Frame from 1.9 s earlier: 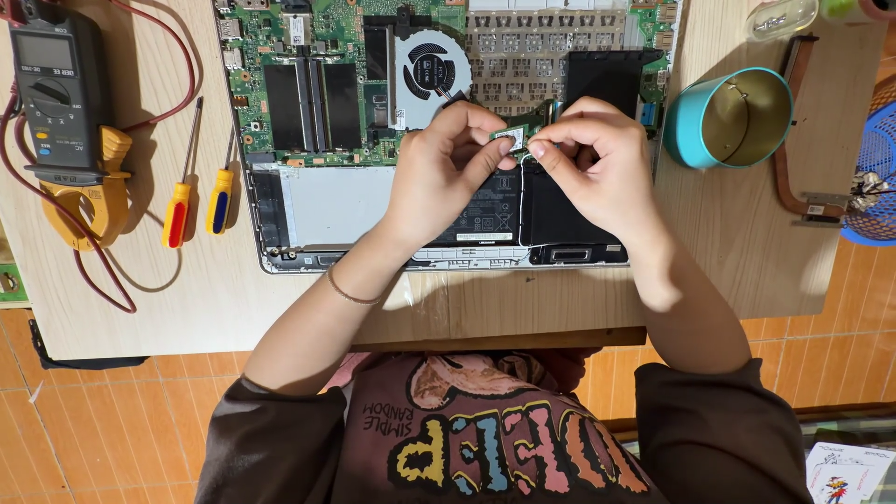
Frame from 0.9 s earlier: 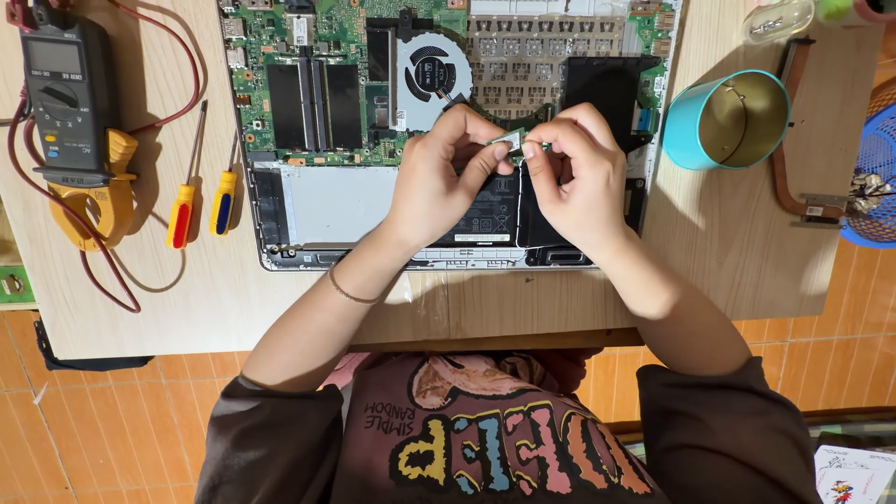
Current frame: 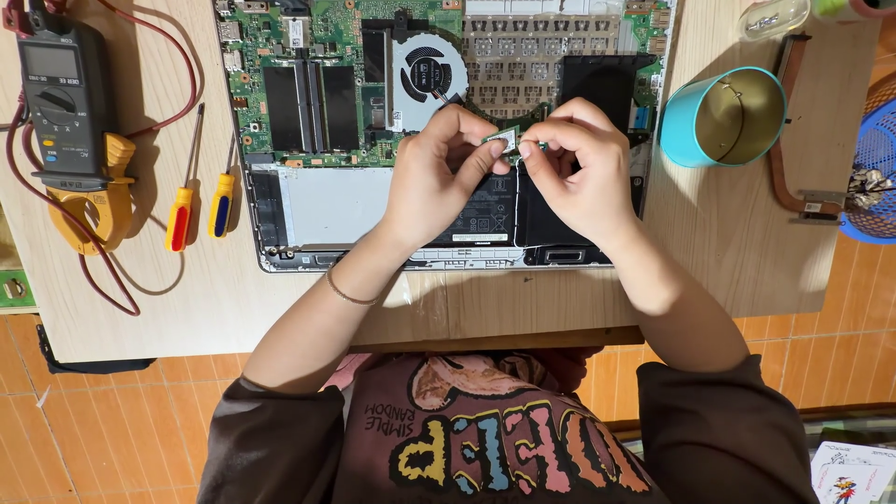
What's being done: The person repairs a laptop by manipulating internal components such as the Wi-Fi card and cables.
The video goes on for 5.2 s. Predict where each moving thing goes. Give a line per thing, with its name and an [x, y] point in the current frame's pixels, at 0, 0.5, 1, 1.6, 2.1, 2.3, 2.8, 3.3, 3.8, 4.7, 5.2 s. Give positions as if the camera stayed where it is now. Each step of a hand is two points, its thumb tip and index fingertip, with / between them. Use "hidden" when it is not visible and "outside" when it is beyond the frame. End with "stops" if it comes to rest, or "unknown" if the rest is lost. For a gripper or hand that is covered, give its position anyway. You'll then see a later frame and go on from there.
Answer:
thin white antenna cable: [518, 160] [519, 160] [520, 161] [526, 158] [531, 157] [532, 155] [533, 151] [533, 152] stops
left hand: [499, 146]/[490, 139] [501, 147]/[490, 142] [497, 147]/[490, 136] [494, 145]/[492, 133] [502, 145]/[502, 136] [501, 141]/[505, 128] [503, 134]/[502, 123] [503, 138]/[504, 127] [505, 136]/[506, 125] [506, 138]/[509, 130] [507, 138]/[510, 132]
right hand: [523, 143]/[528, 141] [524, 147]/[527, 144] [525, 148]/[527, 145] [550, 133]/[549, 121] [545, 145]/[546, 134] [546, 145]/[547, 134] [545, 144]/[544, 132] [547, 139]/[549, 132] [542, 139]/[542, 130] [546, 144]/[548, 135] [544, 145]/[549, 137]

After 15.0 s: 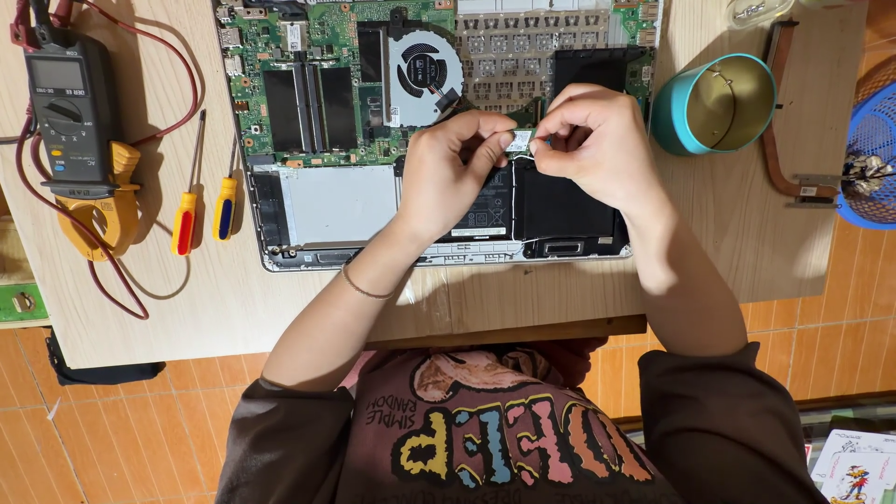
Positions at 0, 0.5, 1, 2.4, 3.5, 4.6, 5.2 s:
small green Wi-Fi card with white label: [519, 140] [520, 142] [515, 138] [510, 141] [517, 159] stops
yellow and blue screwdriver: [225, 204] [225, 204] [225, 204] [225, 204] [246, 191] [442, 184] [446, 193]
thin white antenna cable: [525, 157] [525, 158] [524, 159] [532, 159] [551, 155] [532, 174] [535, 176]
left hand: [506, 137]/[509, 128] [506, 136]/[509, 128] [502, 134]/[506, 126] [497, 141]/[493, 121] [223, 227]/[207, 209] [462, 207]/[462, 183] [459, 202]/[455, 187]
right hand: [534, 146]/[541, 139] [534, 148]/[539, 140] [534, 145]/[532, 135] [546, 147]/[538, 139] [570, 151]/[570, 140] [555, 178]/[550, 166] [557, 182]/[551, 170]

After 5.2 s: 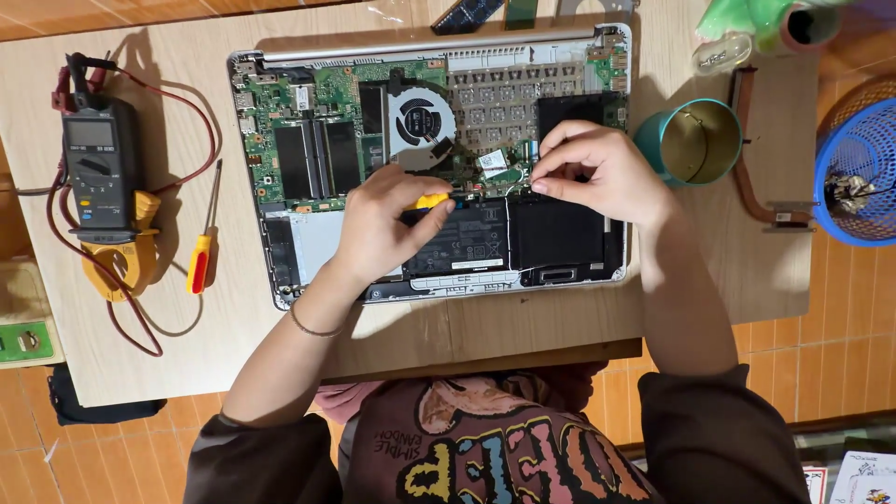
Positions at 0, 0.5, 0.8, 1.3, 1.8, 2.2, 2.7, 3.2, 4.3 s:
small green Wi-Fi card with white label: [493, 164] [493, 164] [493, 164] [493, 164] [493, 164] [493, 164] [493, 164] [504, 171] [511, 175]
yellow and blue screwdriver: [437, 200] [437, 197] [438, 199] [436, 197] [231, 112] [223, 213] [240, 232] stops
left hand: [448, 205]/[443, 191] [449, 200]/[445, 188] [453, 205]/[448, 191] [448, 202]/[444, 190] [250, 127]/[241, 106] [232, 213]/[213, 206] [332, 211]/[325, 193] [500, 187]/[497, 151] [520, 190]/[513, 159]

